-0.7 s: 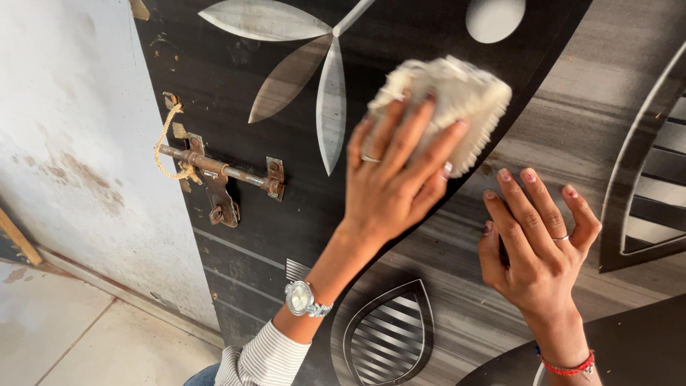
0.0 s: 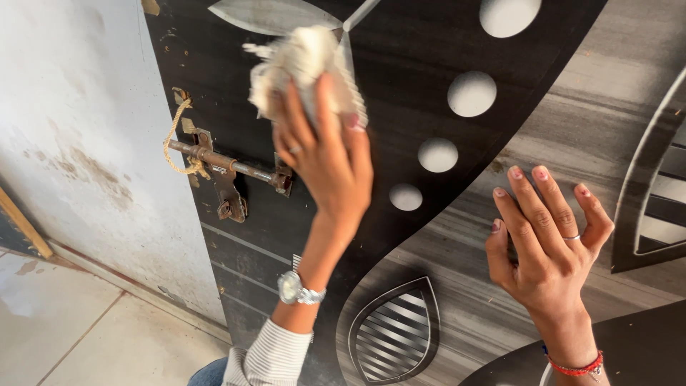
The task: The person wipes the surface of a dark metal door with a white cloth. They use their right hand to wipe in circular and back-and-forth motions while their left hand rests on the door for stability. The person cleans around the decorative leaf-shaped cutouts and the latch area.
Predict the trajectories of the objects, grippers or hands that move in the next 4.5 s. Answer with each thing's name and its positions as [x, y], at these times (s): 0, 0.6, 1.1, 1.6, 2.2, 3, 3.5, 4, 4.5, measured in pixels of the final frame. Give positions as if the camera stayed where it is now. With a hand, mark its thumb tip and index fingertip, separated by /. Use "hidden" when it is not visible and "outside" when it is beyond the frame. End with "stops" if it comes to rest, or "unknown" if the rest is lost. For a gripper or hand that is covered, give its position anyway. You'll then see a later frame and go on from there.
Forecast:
white cloth: [304, 77] [281, 64] [452, 191] [361, 137] [508, 52] [441, 135] [581, 16] [502, 227] [586, 233]
left hand: [354, 123]/[321, 81] [332, 113]/[300, 71] [484, 233]/[471, 178] [412, 195]/[383, 141] [460, 227]/[442, 177] [400, 222]/[362, 196] [412, 204]/[400, 175] [438, 246]/[428, 188] [429, 254]/[421, 202]
right hand: [505, 221]/[498, 197] [506, 222]/[497, 200] [508, 222]/[498, 201] [499, 224]/[495, 198] [459, 65]/[504, 3] [407, 178]/[386, 129] [514, 52]/outside [484, 271]/[437, 241] [570, 259]/[542, 211]

